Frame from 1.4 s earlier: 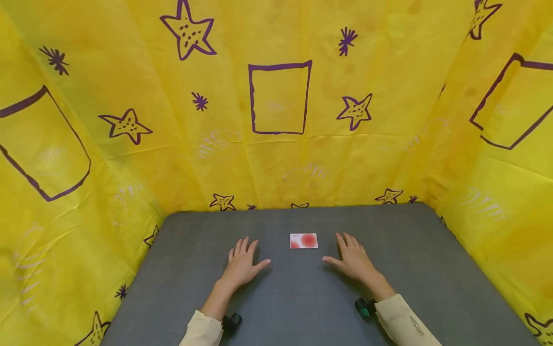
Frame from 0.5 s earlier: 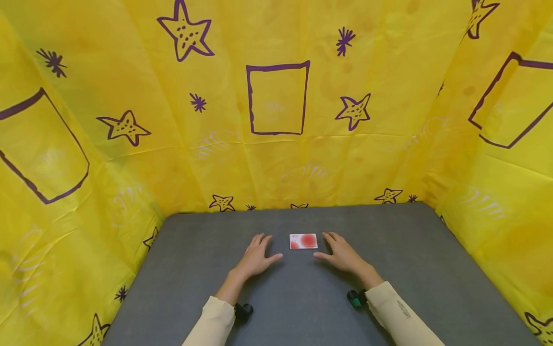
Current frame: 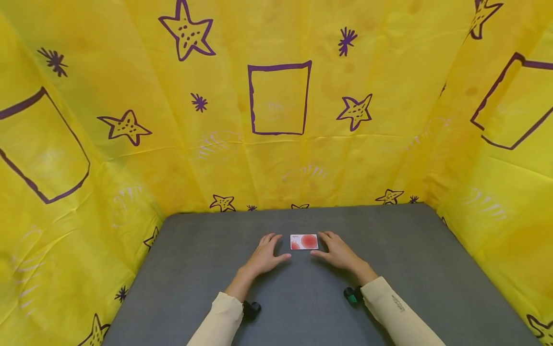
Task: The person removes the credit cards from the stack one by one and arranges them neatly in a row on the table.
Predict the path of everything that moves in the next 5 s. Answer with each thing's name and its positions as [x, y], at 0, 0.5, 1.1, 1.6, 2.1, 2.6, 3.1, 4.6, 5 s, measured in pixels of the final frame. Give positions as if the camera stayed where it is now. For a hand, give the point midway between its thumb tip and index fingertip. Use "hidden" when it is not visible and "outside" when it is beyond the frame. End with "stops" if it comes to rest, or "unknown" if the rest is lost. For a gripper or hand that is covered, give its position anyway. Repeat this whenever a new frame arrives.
red and white credit card: [304, 242] [304, 242] [303, 242] [303, 242] [304, 241] [303, 241] [303, 239] [270, 257] [254, 266]
left hand: [283, 247] [290, 246] [297, 245] [295, 243] [295, 244] [294, 244] [294, 242] [259, 262] [242, 270]
right hand: [312, 245] [309, 244] [308, 245] [309, 245] [310, 244] [309, 245] [309, 243] [276, 261] [259, 269]

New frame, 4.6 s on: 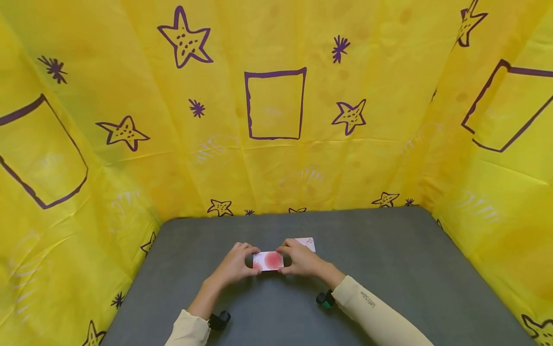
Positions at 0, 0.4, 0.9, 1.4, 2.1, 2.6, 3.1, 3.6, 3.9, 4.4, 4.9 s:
red and white credit card: [268, 260] [251, 269] [230, 275] [215, 282] stops
left hand: [257, 265] [239, 274] [218, 281] [203, 288] [199, 291] [199, 291] [199, 291] [199, 291] [199, 291] [204, 282] [222, 265]
right hand: [274, 265] [256, 273] [235, 280] [222, 287] [217, 291] [217, 292] [217, 292] [216, 292] [217, 291] [230, 283] [243, 272]

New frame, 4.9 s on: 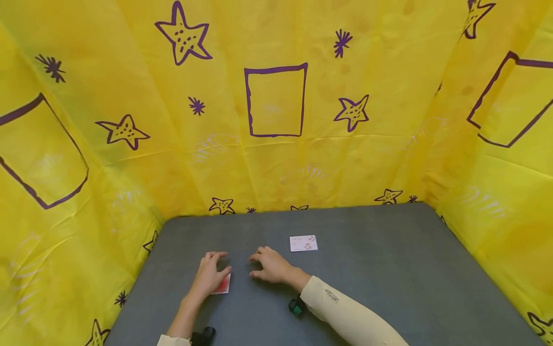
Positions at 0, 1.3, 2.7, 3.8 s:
left hand: [224, 264] [276, 252] [293, 245] [291, 245]
right hand: [245, 271] [289, 238] [308, 246] [307, 244]

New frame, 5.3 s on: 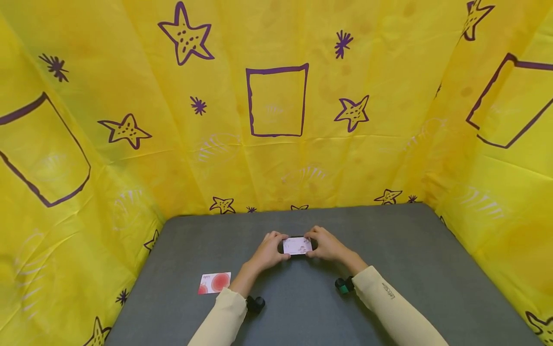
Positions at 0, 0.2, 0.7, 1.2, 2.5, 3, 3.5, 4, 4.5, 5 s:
pale pink patterned credit card: [297, 246] [295, 247] [291, 250] [286, 252] [269, 258] [261, 262] [254, 265] [250, 269] [247, 273] [247, 276]
left hand: [287, 249] [285, 250] [281, 253] [275, 256] [257, 262] [249, 266] [242, 269] [237, 275] [234, 279] [233, 283]
right hand: [302, 249] [301, 250] [297, 253] [291, 255] [273, 260] [266, 265] [259, 268] [255, 273] [252, 276] [251, 281]

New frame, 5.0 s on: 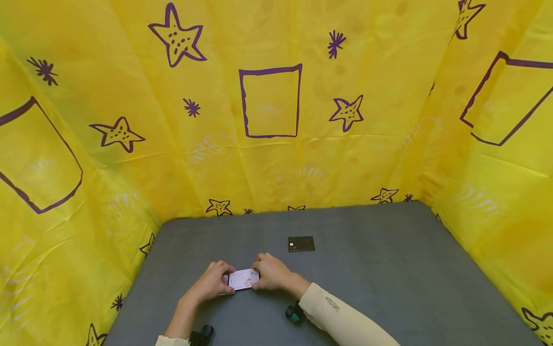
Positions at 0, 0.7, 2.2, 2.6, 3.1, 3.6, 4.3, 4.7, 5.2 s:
left hand: [229, 286] [228, 288] [228, 289] [228, 288] [228, 287] [228, 288] [241, 272] [253, 262] [264, 253]
right hand: [248, 283] [247, 287] [246, 288] [245, 288] [245, 287] [245, 287] [259, 270] [273, 258] [288, 250]

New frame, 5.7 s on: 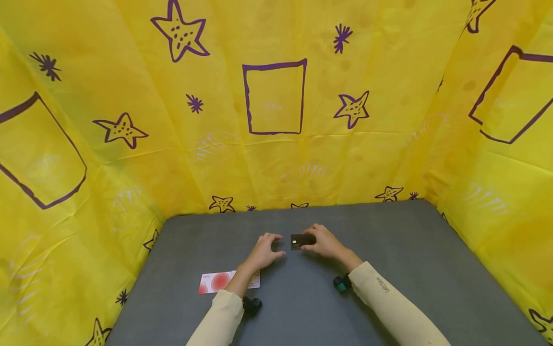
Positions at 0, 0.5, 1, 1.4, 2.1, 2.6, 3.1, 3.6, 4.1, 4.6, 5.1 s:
left hand: [280, 247] [289, 246] [293, 245] [293, 245] [294, 245] [293, 242] [292, 241] [293, 239] [291, 238] [287, 239] [282, 244]

